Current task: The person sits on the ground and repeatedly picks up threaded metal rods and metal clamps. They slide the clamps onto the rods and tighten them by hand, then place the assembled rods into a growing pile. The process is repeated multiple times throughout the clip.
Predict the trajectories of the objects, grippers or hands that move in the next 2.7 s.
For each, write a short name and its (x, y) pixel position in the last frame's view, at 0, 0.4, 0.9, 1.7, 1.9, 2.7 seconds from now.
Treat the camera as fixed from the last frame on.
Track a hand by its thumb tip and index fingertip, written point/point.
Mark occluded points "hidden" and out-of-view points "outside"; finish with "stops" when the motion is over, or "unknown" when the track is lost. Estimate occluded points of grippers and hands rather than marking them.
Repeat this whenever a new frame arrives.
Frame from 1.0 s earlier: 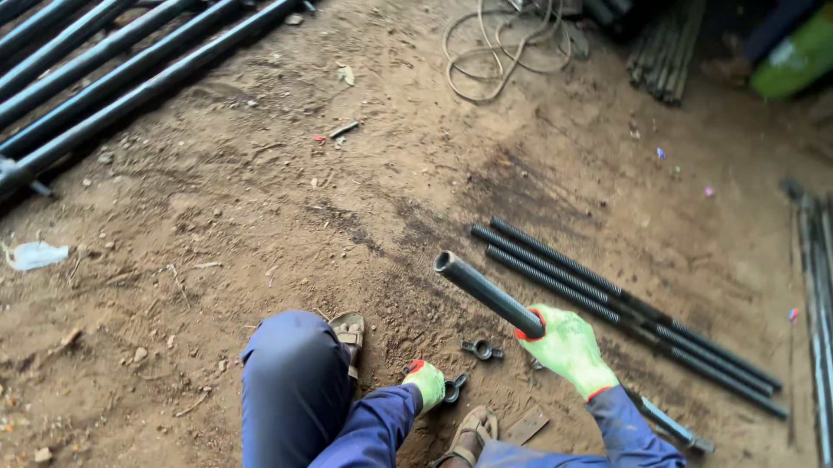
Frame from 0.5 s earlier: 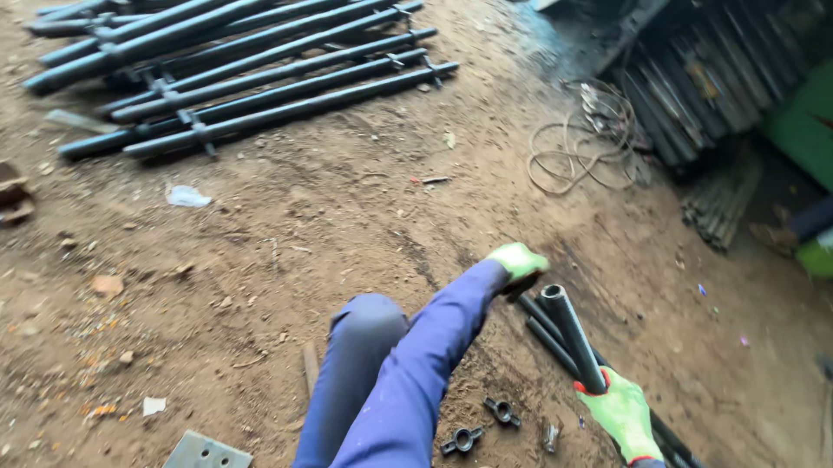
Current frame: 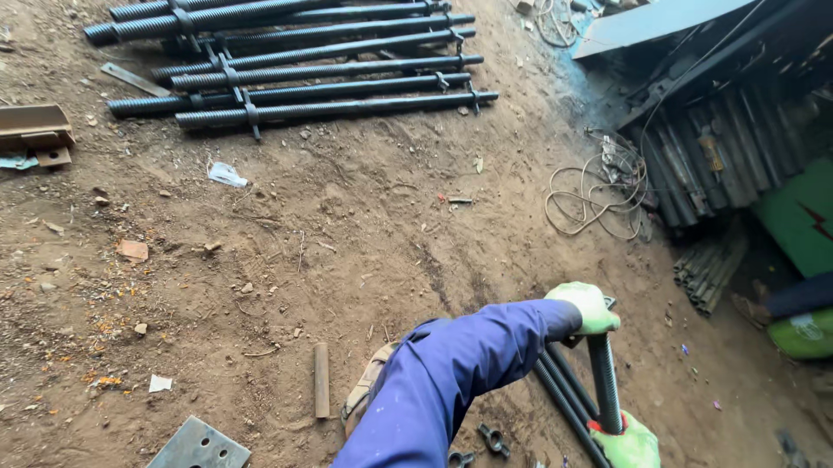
black threaded metal rod: (605, 387) (598, 392) (596, 397) (598, 398) (598, 400) (657, 428)
black wing nut clamp: (590, 325) (580, 335) (608, 338) (603, 351) (598, 348) (518, 401)
left hand: (617, 320)/(593, 330) (612, 324)/(585, 333) (591, 357)/(605, 338) (616, 336)/(591, 319) (614, 340)/(581, 334) (550, 376)/(539, 352)
right hand: (586, 425)/(602, 414) (579, 426)/(594, 413) (580, 429)/(595, 419) (582, 431)/(599, 420) (581, 432)/(598, 423) (644, 456)/(659, 456)

